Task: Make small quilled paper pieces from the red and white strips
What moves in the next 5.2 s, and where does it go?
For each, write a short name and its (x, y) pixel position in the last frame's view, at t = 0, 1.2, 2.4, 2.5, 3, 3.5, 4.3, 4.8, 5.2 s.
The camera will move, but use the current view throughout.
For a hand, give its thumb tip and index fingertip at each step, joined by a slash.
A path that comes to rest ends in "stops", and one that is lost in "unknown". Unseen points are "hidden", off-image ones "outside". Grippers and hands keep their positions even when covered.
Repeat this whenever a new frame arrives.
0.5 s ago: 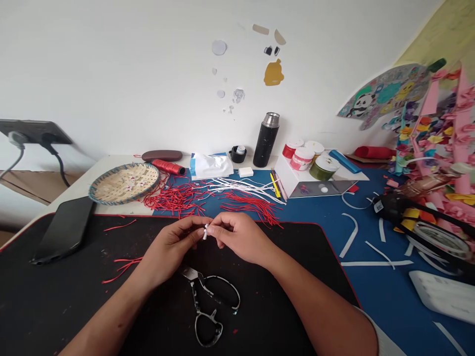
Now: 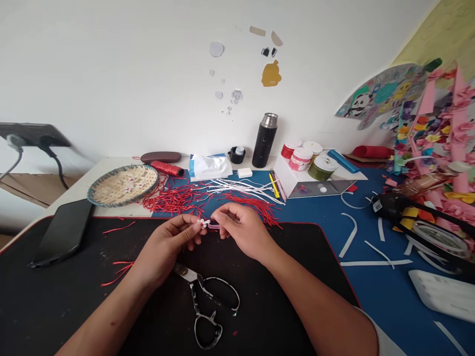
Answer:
left hand: (206, 225)/(203, 227) (206, 224)/(208, 235) (218, 237)/(211, 244) (217, 237)/(212, 242) (206, 222)/(210, 240) (217, 235)/(211, 245) (216, 235)/(210, 245) (213, 233)/(205, 245) (212, 237)/(201, 247)
right hand: (213, 214)/(213, 220) (212, 220)/(211, 228) (209, 227)/(210, 234) (209, 226)/(211, 232) (211, 222)/(213, 230) (209, 225)/(210, 232) stops

